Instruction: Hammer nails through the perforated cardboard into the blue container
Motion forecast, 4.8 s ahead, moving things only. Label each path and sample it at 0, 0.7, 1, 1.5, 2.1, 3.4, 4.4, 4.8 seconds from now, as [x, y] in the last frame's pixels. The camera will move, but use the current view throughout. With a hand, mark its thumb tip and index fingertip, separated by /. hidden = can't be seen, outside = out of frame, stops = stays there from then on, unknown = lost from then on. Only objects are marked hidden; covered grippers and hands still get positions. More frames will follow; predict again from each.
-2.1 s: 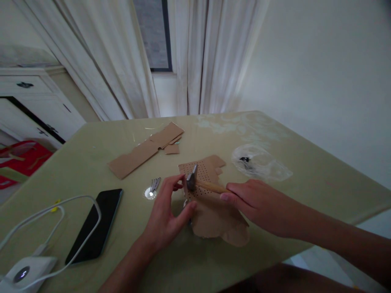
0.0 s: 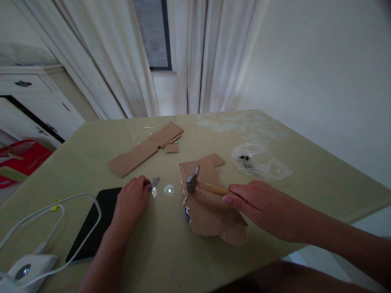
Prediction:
hammer with wooden handle: [211, 188] [230, 189] [234, 191] [239, 189] [235, 190] [227, 195] stops
small metal nail: hidden hidden [145, 192] [157, 175] [190, 189] [193, 191] stops
left hand: [147, 184]/[148, 186] [144, 188]/[144, 190] [140, 192]/[140, 198] [153, 179]/[155, 176] [187, 190]/[190, 191] [190, 193]/[192, 191] stops
right hand: [223, 195]/[241, 212] [242, 198]/[254, 220] [246, 201]/[259, 224] [248, 199]/[266, 224] [245, 200]/[262, 225] [239, 204]/[251, 224] stops

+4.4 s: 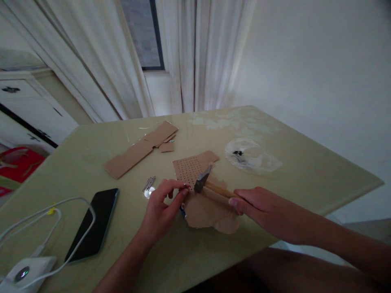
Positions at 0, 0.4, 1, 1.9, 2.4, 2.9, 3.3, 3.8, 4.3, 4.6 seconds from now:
hammer with wooden handle: [219, 190] [219, 190] [218, 190] [215, 182] [215, 179] [210, 186] [210, 186] [213, 185] [215, 180] [211, 187]
right hand: [228, 197]/[242, 217] [229, 197]/[241, 216] [229, 197]/[241, 217] [229, 194]/[243, 211] [226, 191]/[241, 210] [224, 196]/[240, 213] [224, 195]/[239, 213] [226, 194]/[241, 211] [227, 193]/[243, 209] [224, 197]/[241, 213]

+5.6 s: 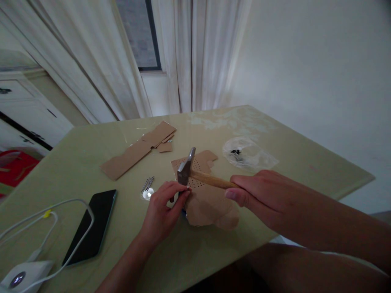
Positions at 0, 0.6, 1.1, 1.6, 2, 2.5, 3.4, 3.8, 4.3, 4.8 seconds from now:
hammer with wooden handle: [211, 180] [212, 184] [219, 172] [229, 168] [229, 170] [230, 170] [232, 172] [231, 172] [228, 177] [228, 178]
left hand: [186, 190]/[190, 192] [187, 191]/[191, 193] [187, 191]/[191, 190] [185, 188]/[186, 190] [190, 189]/[187, 193] [188, 188]/[186, 193] [184, 188]/[184, 191] [183, 188]/[182, 191] [184, 188]/[185, 192] [187, 194]/[191, 195]
right hand: [224, 192]/[241, 208] [224, 195]/[241, 210] [227, 182]/[242, 200] [223, 177]/[237, 187] [219, 183]/[230, 185] [218, 186]/[229, 185] [219, 188]/[234, 189] [218, 194]/[231, 190] [220, 202]/[231, 194] [219, 202]/[231, 195]

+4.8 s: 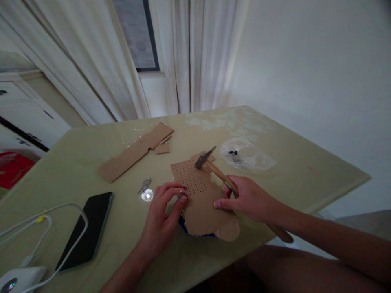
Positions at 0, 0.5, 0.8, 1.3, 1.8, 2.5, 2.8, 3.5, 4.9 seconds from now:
hammer with wooden handle: [224, 179] [222, 179] [223, 176] [221, 185] [219, 183] [212, 185] [212, 188] [211, 191] [215, 187]
left hand: [183, 195]/[187, 197] [184, 196]/[188, 196] [185, 197]/[189, 196] [186, 196]/[190, 195] [186, 197]/[190, 196] [186, 197]/[190, 196] [187, 197]/[190, 198] [186, 197]/[189, 199] [192, 204]/[189, 195]
right hand: [215, 204]/[228, 197] [214, 204]/[228, 197] [221, 183]/[236, 196] [227, 200]/[244, 211] [227, 199]/[242, 209] [222, 202]/[236, 210] [222, 202]/[238, 212] [223, 204]/[238, 213] [226, 202]/[239, 210]

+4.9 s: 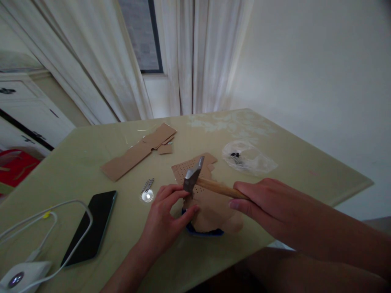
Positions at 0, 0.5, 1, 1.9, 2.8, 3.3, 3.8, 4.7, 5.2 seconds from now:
hammer with wooden handle: [218, 188] [222, 182] [219, 183] [219, 180] [219, 181] [219, 182] [219, 186] [215, 197] [212, 195]
perforated cardboard piece: [205, 200] [205, 200] [204, 200] [205, 199] [204, 200] [202, 197] [202, 203] [203, 210] [200, 210]
left hand: [195, 204]/[192, 195] [195, 204]/[193, 193] [194, 204]/[192, 193] [193, 201]/[183, 184] [184, 188]/[187, 190] [182, 186]/[186, 194] [181, 184]/[187, 189] unknown
right hand: [229, 203]/[241, 211] [229, 195]/[245, 208] [227, 196]/[243, 210] [226, 190]/[239, 205] [224, 191]/[239, 206] [225, 192]/[242, 206] [217, 211]/[236, 206] [217, 232]/[231, 219] [212, 231]/[226, 216]

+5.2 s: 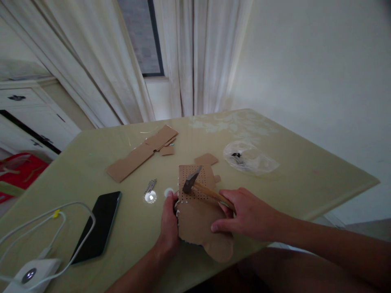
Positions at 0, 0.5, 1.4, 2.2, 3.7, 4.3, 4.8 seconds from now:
hammer with wooden handle: [214, 195] [216, 187] [218, 185] [214, 194] [218, 193] stops
perforated cardboard piece: [202, 209] [198, 204] [200, 201] [201, 207] [199, 200] stops
blue container: hidden hidden [196, 235] hidden [193, 229] [191, 227] [191, 227]
right hand: [213, 230]/[228, 216] [214, 217]/[228, 206] [215, 211]/[230, 205] [215, 233]/[231, 215] [223, 203]/[243, 212] stops

